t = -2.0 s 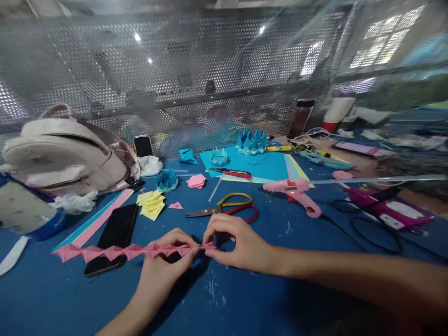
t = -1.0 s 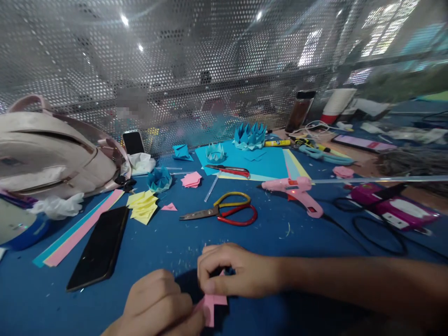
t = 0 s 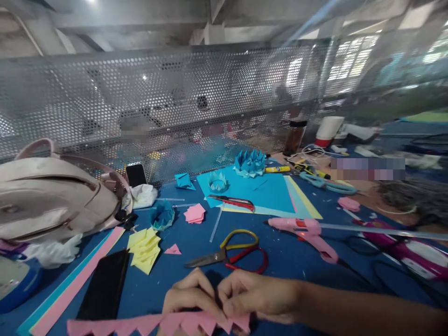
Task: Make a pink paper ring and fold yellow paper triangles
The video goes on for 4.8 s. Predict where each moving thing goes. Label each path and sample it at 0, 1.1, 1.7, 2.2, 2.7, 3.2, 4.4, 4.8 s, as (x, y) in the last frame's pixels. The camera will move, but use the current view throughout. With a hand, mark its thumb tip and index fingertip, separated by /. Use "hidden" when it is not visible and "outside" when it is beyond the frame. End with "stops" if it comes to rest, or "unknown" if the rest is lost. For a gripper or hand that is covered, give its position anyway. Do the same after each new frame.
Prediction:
pink folded paper chain: (160, 323) (169, 306) (180, 280) (170, 283) (128, 300) (139, 301) (166, 312) (164, 314)
left hand: (214, 331)/(224, 321) (220, 310)/(222, 314) (214, 289)/(210, 290) (215, 290)/(210, 292) (193, 282)/(188, 293) (196, 286)/(190, 302) (209, 305)/(209, 317) (203, 302)/(202, 312)
right hand: (226, 319)/(230, 316) (225, 305)/(227, 311) (219, 292)/(225, 303) (218, 305)/(220, 314) (220, 317)/(213, 321) (220, 318)/(226, 312) (212, 325)/(215, 320) (216, 311)/(226, 305)

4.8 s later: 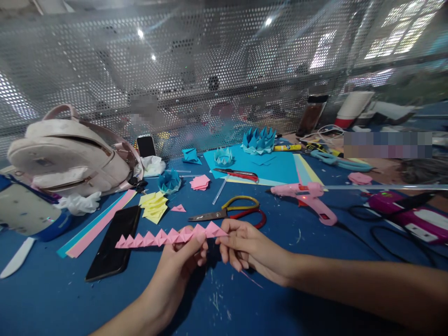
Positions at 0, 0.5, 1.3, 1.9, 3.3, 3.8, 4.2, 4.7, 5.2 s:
pink folded paper chain: (172, 238) (153, 227) (156, 246) (158, 228) (175, 240) (164, 237) (166, 245) (159, 248) (160, 242)
left hand: (206, 233)/(204, 244) (190, 216)/(187, 229) (214, 235)/(205, 252) (200, 223)/(195, 237) (215, 237)/(210, 252) (205, 231)/(200, 245) (203, 240)/(198, 250) (202, 238)/(198, 247) (200, 234)/(195, 249)
right hand: (216, 237)/(225, 241) (214, 238)/(217, 244) (213, 242)/(221, 249) (215, 241)/(228, 243) (213, 246)/(217, 256) (212, 247)/(223, 251) (217, 236)/(214, 237) (220, 265)/(238, 272) outside

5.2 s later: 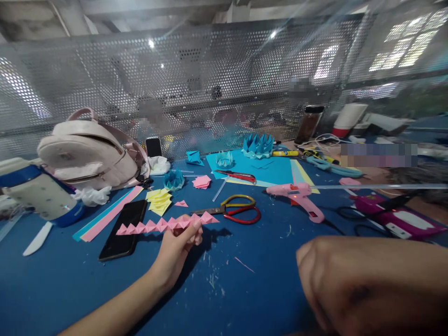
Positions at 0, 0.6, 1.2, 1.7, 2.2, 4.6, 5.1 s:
pink folded paper chain: (167, 225) (161, 239) (181, 207) (169, 228) (167, 255) (186, 236) (186, 236)
left hand: (201, 220)/(196, 234) (218, 239)/(213, 245) (215, 230)/(215, 242) (222, 242)/(218, 236) (217, 244)/(221, 247) unknown
right hand: (327, 320)/outside (228, 242)/(219, 245) (223, 229)/(223, 228) (227, 237)/(225, 242) (224, 249)/(225, 247) (286, 203)/(286, 204) (287, 202)/(286, 203)

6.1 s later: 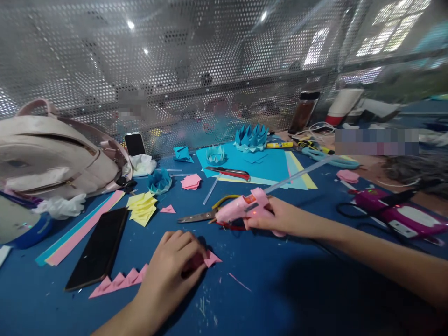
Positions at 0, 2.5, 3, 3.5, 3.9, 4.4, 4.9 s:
pink folded paper chain: (145, 273) (153, 256) (153, 256) (153, 256) (152, 258) stops
pink hot glue gun: (248, 208) hidden hidden hidden (244, 230) (245, 228) (246, 227)

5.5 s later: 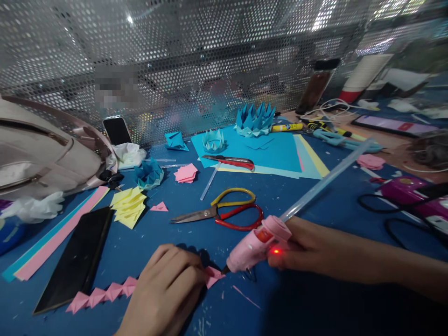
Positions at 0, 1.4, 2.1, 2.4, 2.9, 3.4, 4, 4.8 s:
pink folded paper chain: (130, 287) (130, 284) (134, 272) (137, 271) (165, 252) stops
pink hot glue gun: (260, 243) (262, 246) (262, 232) (262, 227) (278, 246) (297, 268) (303, 281) (310, 291)
left hand: (197, 273)/(208, 281) (195, 274)/(205, 280) (194, 267)/(201, 275) (205, 274)/(201, 273) (196, 240)/(208, 234) (344, 190)/(359, 195) (326, 192)/(337, 192) (336, 199)/(309, 192)
right hand: (266, 264)/(248, 267) (266, 264)/(246, 265) (260, 247)/(275, 259) (261, 239)/(273, 255) (265, 251)/(273, 262) (270, 257)/(271, 266) (274, 267)/(277, 274) (281, 272)/(281, 281)

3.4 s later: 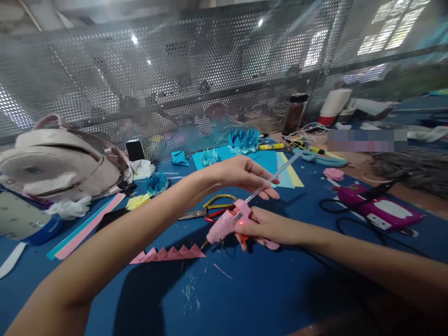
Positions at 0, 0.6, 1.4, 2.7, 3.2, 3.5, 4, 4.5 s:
pink hot glue gun: (232, 221) (231, 224) (231, 225) (260, 178) (266, 183) stops
small pink paper triangle: (163, 209) (163, 209) (163, 209) (163, 209) (163, 209) (163, 209) (165, 208) (172, 205)
left hand: (272, 185)/(281, 189) (263, 187)/(268, 187) (266, 190)/(253, 187) unknown
right hand: (230, 228)/(238, 243) (231, 233)/(240, 246) (232, 233)/(241, 249) (253, 182)/(258, 191) (266, 187)/(272, 194) (301, 215)/(300, 197) (241, 244)/(238, 242) (196, 222)/(194, 219)

